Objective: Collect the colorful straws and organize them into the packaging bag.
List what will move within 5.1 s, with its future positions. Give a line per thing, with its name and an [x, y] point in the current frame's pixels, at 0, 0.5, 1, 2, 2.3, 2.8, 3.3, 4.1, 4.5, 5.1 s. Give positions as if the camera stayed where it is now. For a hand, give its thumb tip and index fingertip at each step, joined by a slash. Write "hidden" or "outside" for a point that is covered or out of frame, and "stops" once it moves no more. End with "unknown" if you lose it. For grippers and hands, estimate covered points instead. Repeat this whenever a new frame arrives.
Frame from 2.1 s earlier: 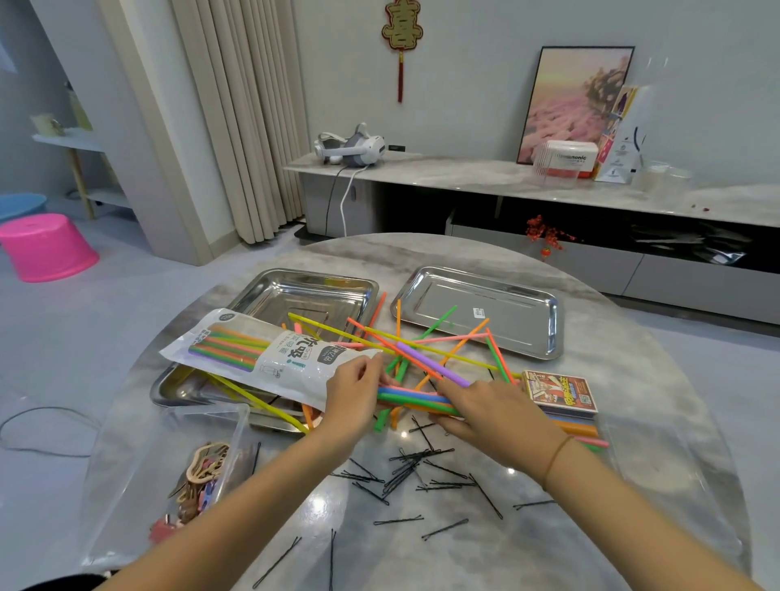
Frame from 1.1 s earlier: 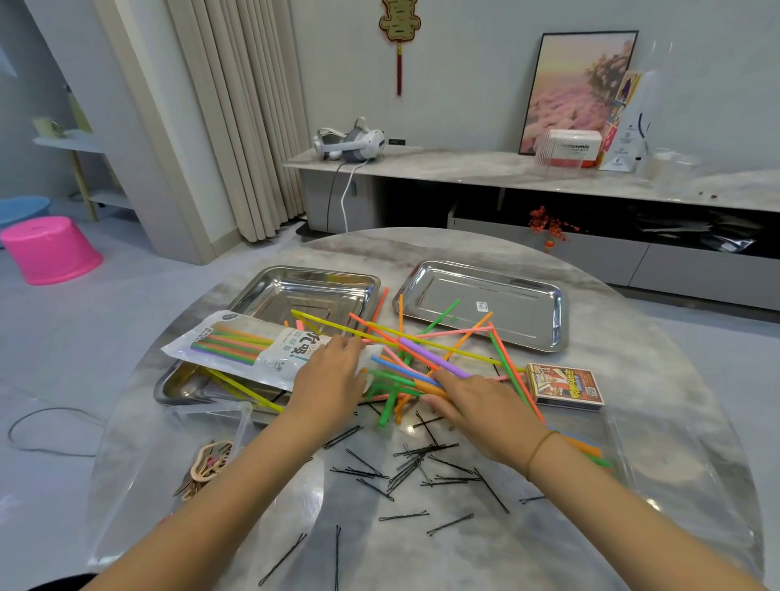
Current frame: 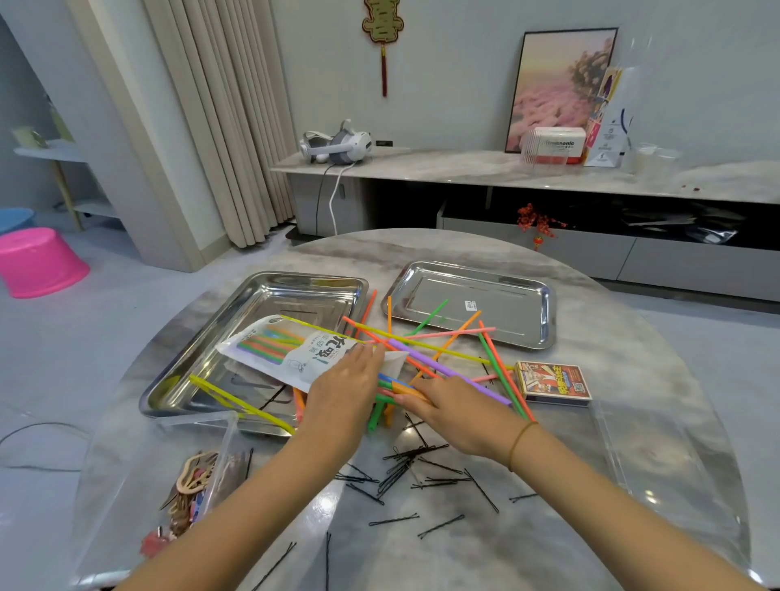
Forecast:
white straw packaging bag: [305, 353] [317, 358] [318, 354] [288, 361] [296, 369] [320, 371] [312, 367] stops
bunch of straws with blue, orange and green: [414, 394] [465, 439] [460, 435] [434, 367] [433, 375] [441, 375] [428, 362] [413, 361] hidden hidden
bunch of straws with purple, red and green: [445, 369] [445, 369] [445, 369] [445, 369] [445, 369] [445, 369] [445, 369] [445, 369] [435, 368] [425, 366]
left hand: [371, 396]/[380, 340] [386, 449]/[413, 392] [366, 425]/[424, 387] [335, 414]/[372, 361] [347, 436]/[386, 383] [387, 370]/[414, 380] [362, 408]/[399, 371] [354, 457]/[397, 373] stops
right hand: [395, 394]/[422, 409] [410, 411]/[423, 374] [399, 422]/[428, 376] [445, 324]/[441, 364] [450, 327]/[448, 370] [448, 333]/[440, 357] [447, 375]/[446, 368] [434, 382]/[398, 356] [444, 362]/[416, 355] [431, 394]/[385, 387]

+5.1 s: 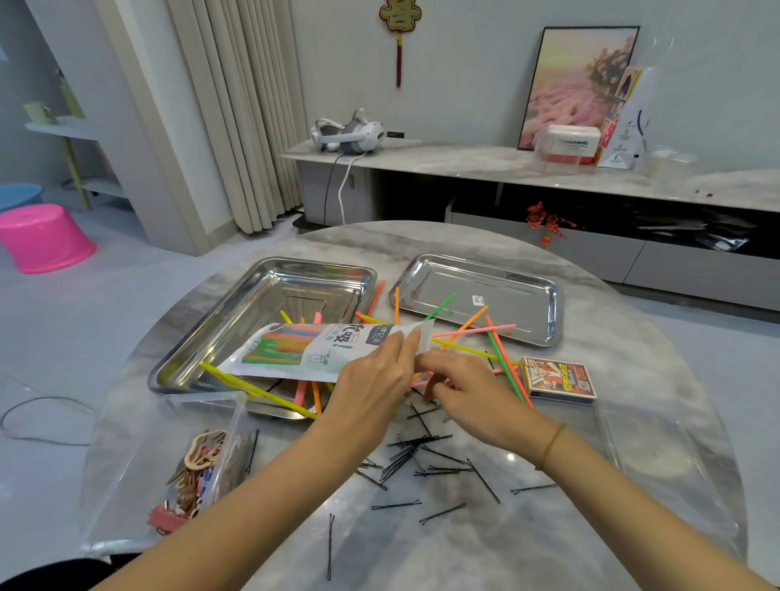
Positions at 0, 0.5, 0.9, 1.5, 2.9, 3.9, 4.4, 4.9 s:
white straw packaging bag: [323, 350] [305, 332] [296, 347] [272, 347] [291, 351] stops
bunch of straws with purple, red and green: [439, 357] [433, 353] [437, 358] [441, 352] [441, 385] [440, 381] [431, 396] [429, 402]
left hand: [363, 445]/[402, 362] [337, 407]/[375, 339] [331, 454]/[366, 403] [394, 413]/[377, 396] [424, 396]/[446, 394] [411, 457]/[438, 477] [428, 357]/[446, 389] [427, 387]/[445, 396]
right hand: [439, 384]/[394, 374] [462, 363]/[448, 351] [435, 389]/[450, 357] [464, 366]/[460, 366] [459, 385]/[433, 362] [458, 379]/[434, 366] [449, 382]/[425, 373] [456, 394]/[425, 373]

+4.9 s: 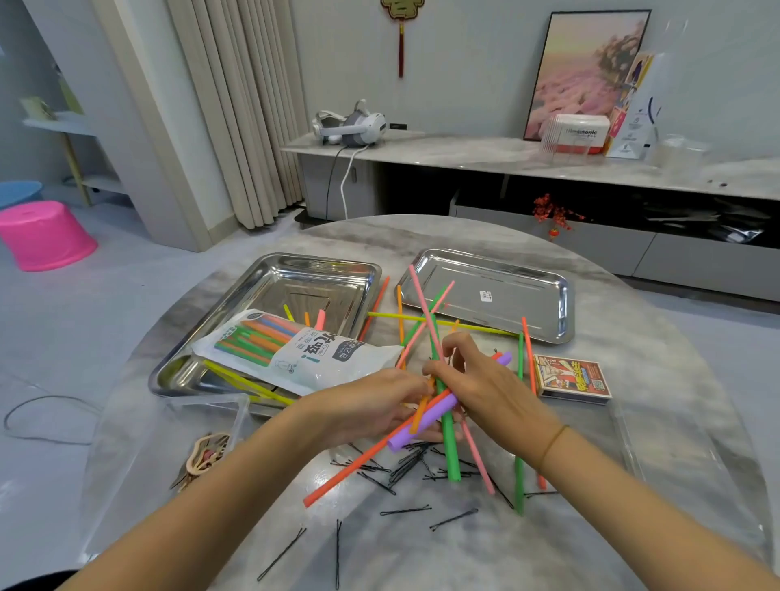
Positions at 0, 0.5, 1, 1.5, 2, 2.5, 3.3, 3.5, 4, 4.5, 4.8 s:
white straw packaging bag: [296, 356] [296, 356] [296, 356] [296, 356] [296, 356] [296, 356] [291, 351] [296, 350] [314, 352] [302, 361] [296, 361]
bunch of straws with purple, red and green: [439, 405] [435, 407] [446, 398] [469, 372] [482, 380] [477, 390] [466, 392] [466, 396] [482, 392] stops
left hand: [437, 389]/[456, 398] [445, 366]/[466, 397] [445, 382]/[454, 415] [387, 333]/[411, 345] [422, 353]/[437, 355] [400, 335]/[434, 350] [359, 371]/[361, 350] [360, 371]/[359, 363] [358, 403]/[357, 386] [391, 363]/[379, 325] [382, 358]/[370, 327]
right hand: [467, 395]/[434, 373] [453, 360]/[444, 367] [461, 400]/[463, 388] [488, 394]/[492, 375] [479, 409]/[488, 393] [460, 426]/[471, 403] [420, 385]/[427, 362] [414, 383]/[420, 361] [421, 383]/[442, 368] [449, 400]/[442, 377] [460, 414]/[455, 397]

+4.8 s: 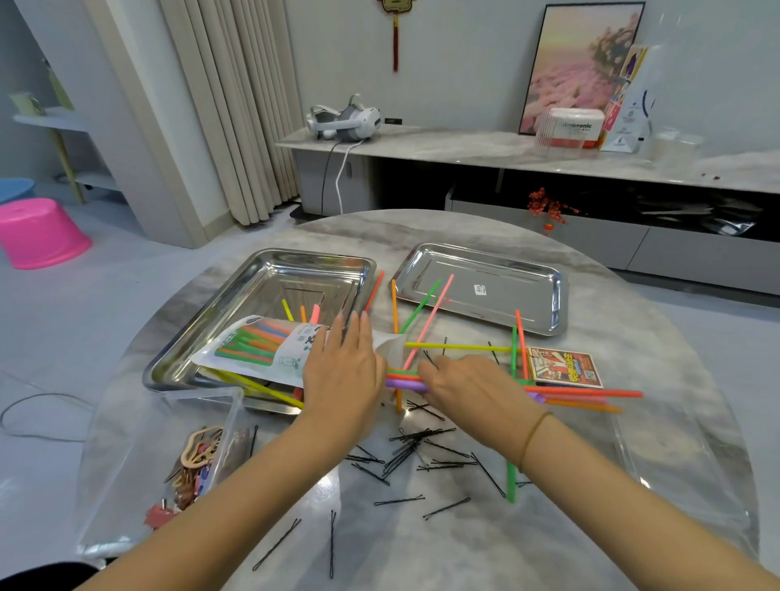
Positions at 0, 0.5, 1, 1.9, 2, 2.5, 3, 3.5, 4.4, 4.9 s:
white straw packaging bag: [286, 352] [313, 347] [324, 354] [311, 356] [309, 354] [293, 346] [346, 362] [330, 359] [328, 355] [334, 358]
bunch of straws with purple, red and green: [475, 388] [494, 371] [479, 400] [431, 387] [431, 376] [443, 344] [473, 400] [459, 372] [453, 339] [448, 354]
left hand: [375, 350]/[363, 320] [399, 354]/[380, 330] [410, 389]/[395, 382] [396, 370]/[409, 375] [393, 367]/[406, 366] [361, 367]/[384, 334] [439, 364]/[446, 375] [424, 362]/[431, 359] [397, 423]/[429, 356] [404, 421]/[439, 357]
right hand: [453, 405]/[448, 389] [471, 369]/[458, 374] [456, 409]/[438, 378] [415, 405]/[427, 355] [407, 395]/[422, 350] [520, 299]/[479, 342] [490, 315]/[459, 333] [463, 372]/[512, 399] [489, 333]/[486, 323] [440, 363]/[455, 349]

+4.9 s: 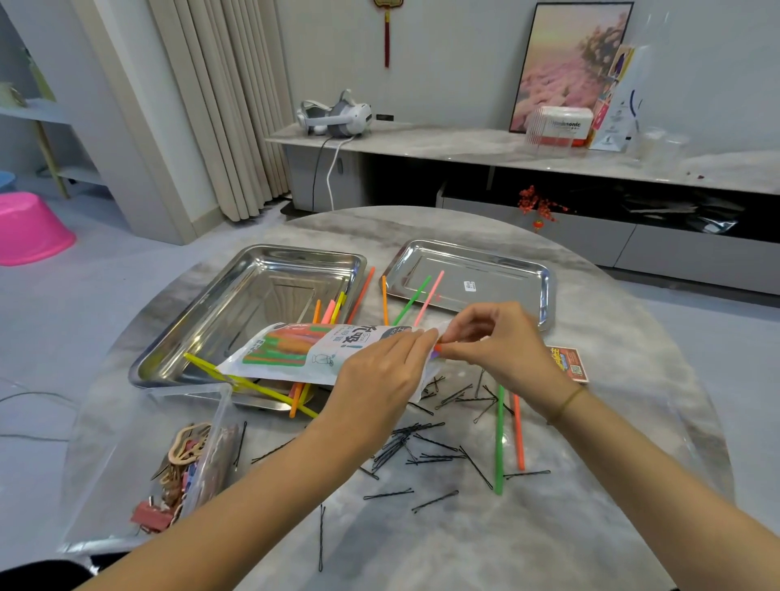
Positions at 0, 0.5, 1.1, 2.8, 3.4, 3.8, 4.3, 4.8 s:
white straw packaging bag: [323, 353] [324, 354] [326, 354] [425, 476] [433, 487] stops
bunch of thin red and green straws: [509, 412] [509, 412] [509, 412] [464, 331] [441, 366] [444, 369] [432, 373] [423, 361]
yellow straw: [253, 386] [253, 386] [253, 386] [253, 386] [247, 360] [299, 342] [377, 315] [338, 304]
left hand: [394, 415]/[428, 352] [401, 412]/[431, 354] [395, 415]/[428, 354] [513, 472]/[552, 461] [318, 398]/[291, 384] unknown
right hand: [429, 357]/[444, 343] [438, 364]/[448, 337] [427, 354]/[445, 338] [497, 353]/[480, 354] [469, 378]/[437, 374] [442, 367]/[441, 370] [442, 390]/[426, 335] [391, 368]/[392, 335]

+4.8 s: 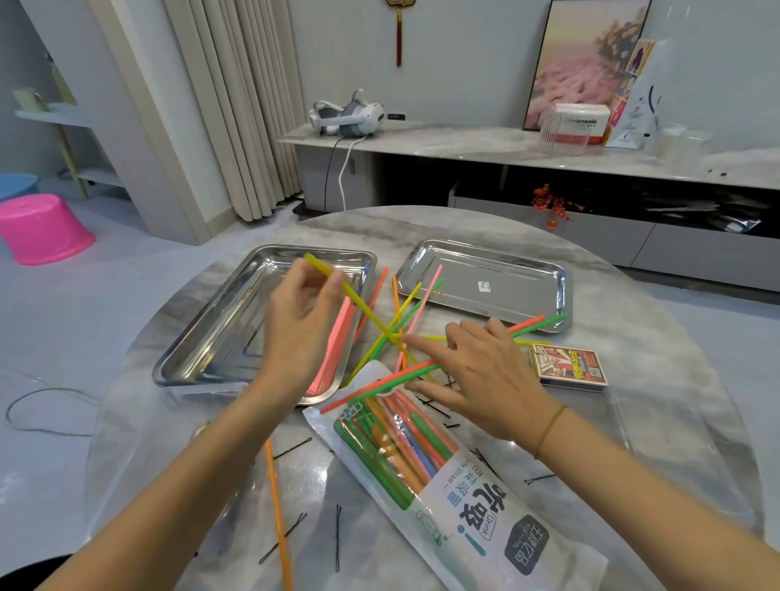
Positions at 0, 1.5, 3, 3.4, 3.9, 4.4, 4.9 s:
bunch of thin red and green straws: [441, 363] [448, 398] [465, 405] [475, 402] [473, 394] [445, 418] [485, 420]
yellow straw: [363, 307] [468, 460] [479, 473] [490, 461] [468, 438] [450, 462] [502, 458]
orange straw: [277, 500] [277, 500] [481, 455] [491, 440] [479, 440] [465, 452] [502, 445]
thick pink straw: [334, 341] [334, 341] [334, 341] [340, 334] [333, 291] [428, 427] [487, 412]
green and yellow straw pair: [388, 335] [388, 335] [388, 335] [388, 335] [388, 335] [388, 335] [397, 321]
left hand: [343, 271]/[346, 281] [350, 321]/[344, 353] [329, 345]/[321, 323] [323, 376]/[307, 367] [314, 249]/[315, 251] [406, 327]/[408, 326] [369, 364]/[371, 358]
right hand: [408, 369]/[408, 336] [415, 364]/[419, 387] [423, 362]/[430, 384] [436, 353]/[444, 371] [435, 343]/[413, 347] [397, 363]/[378, 395] [443, 371]/[436, 377]

